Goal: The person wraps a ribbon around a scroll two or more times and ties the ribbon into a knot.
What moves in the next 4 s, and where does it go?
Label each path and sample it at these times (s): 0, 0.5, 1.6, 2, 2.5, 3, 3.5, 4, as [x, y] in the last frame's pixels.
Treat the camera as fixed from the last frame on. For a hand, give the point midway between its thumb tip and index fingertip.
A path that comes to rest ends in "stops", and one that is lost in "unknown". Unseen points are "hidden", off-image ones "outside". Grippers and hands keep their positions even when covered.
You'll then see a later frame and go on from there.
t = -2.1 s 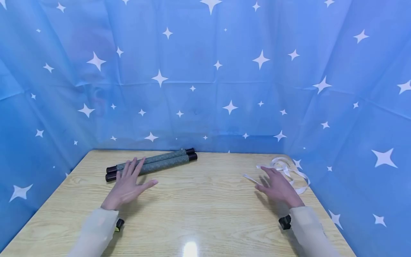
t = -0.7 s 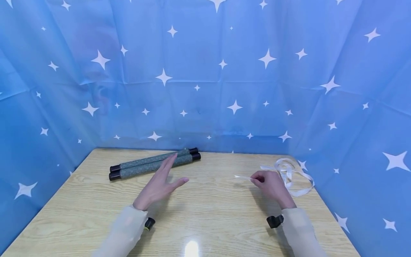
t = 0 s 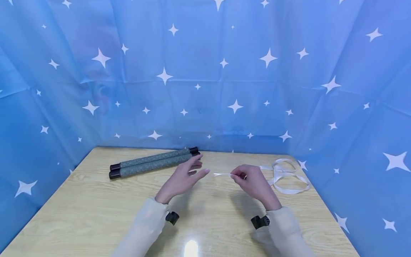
white satin ribbon: [283, 176] [282, 177] [280, 179] [280, 181] [281, 195] [218, 184] [215, 181] [211, 181]
left hand: [210, 162] [216, 175] [218, 187] [213, 188] [201, 182] [189, 176] [174, 173] [154, 173]
right hand: [236, 178] [228, 182] [217, 184] [220, 192] [228, 200] [240, 195] [252, 194] [263, 193]

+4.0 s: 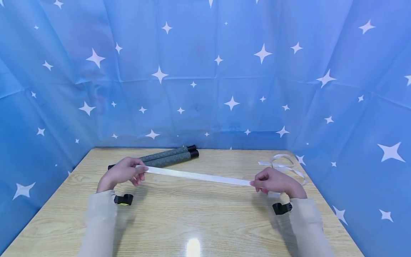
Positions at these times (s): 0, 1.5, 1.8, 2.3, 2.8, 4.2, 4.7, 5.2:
white satin ribbon: [209, 178] [202, 188] [202, 190] [202, 191] [202, 191] stops
left hand: [151, 171] [115, 190] [114, 191] [114, 191] [111, 183] [163, 157] [168, 159] [168, 161]
right hand: [260, 188] [279, 191] [278, 192] stops

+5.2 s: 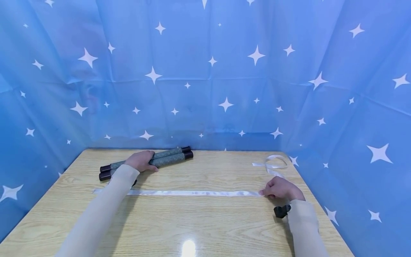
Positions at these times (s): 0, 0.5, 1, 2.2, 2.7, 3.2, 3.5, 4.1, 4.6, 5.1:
green scroll with dark end caps: [155, 161] [156, 159] [156, 157] [187, 190] [199, 197] [203, 203] [203, 203] [201, 196] stops
white satin ribbon: [199, 193] [200, 193] [199, 193] [204, 193] [216, 193] stops
left hand: [161, 163] [161, 166] [161, 163] [197, 182] [210, 193] [212, 193] [213, 194] [205, 184] [186, 173] [175, 190]

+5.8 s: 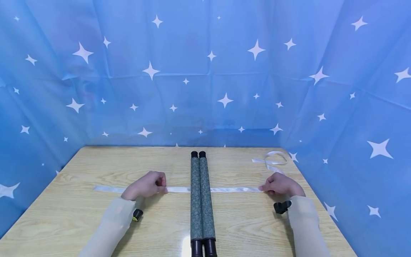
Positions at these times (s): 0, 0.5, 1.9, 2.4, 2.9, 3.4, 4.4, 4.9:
left hand: [171, 190] [162, 188] [116, 176] [97, 175] [84, 176] [83, 170] [145, 179] [158, 186]
right hand: [270, 191] [273, 188] [289, 183] [299, 177] [314, 169] [311, 167] [272, 179] [265, 187]

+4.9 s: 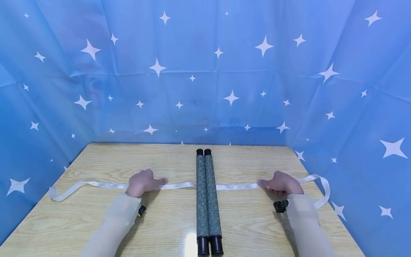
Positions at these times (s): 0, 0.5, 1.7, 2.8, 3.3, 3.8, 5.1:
white satin ribbon: [219, 187] [219, 188] [219, 187] [220, 187] [214, 165] [211, 165] [209, 178]
left hand: [164, 183] [165, 184] [172, 158] [211, 160] [218, 170] [217, 172] [212, 162]
right hand: [271, 186] [271, 187] [258, 159] [226, 158] [218, 166] [215, 173] [220, 186]

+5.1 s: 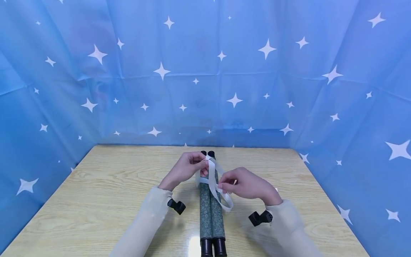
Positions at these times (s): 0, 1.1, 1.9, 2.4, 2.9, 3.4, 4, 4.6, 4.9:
white satin ribbon: [212, 180] [211, 179] [213, 177] [215, 171] [211, 168] [212, 164] [210, 169] [210, 183] [210, 184]
left hand: [215, 164] [216, 168] [214, 163] [206, 154] [188, 148] [172, 145] [154, 155] [139, 170] [139, 175]
right hand: [223, 188] [219, 178] [225, 177] [238, 165] [250, 169] [265, 169] [277, 166] [291, 170] [293, 173]

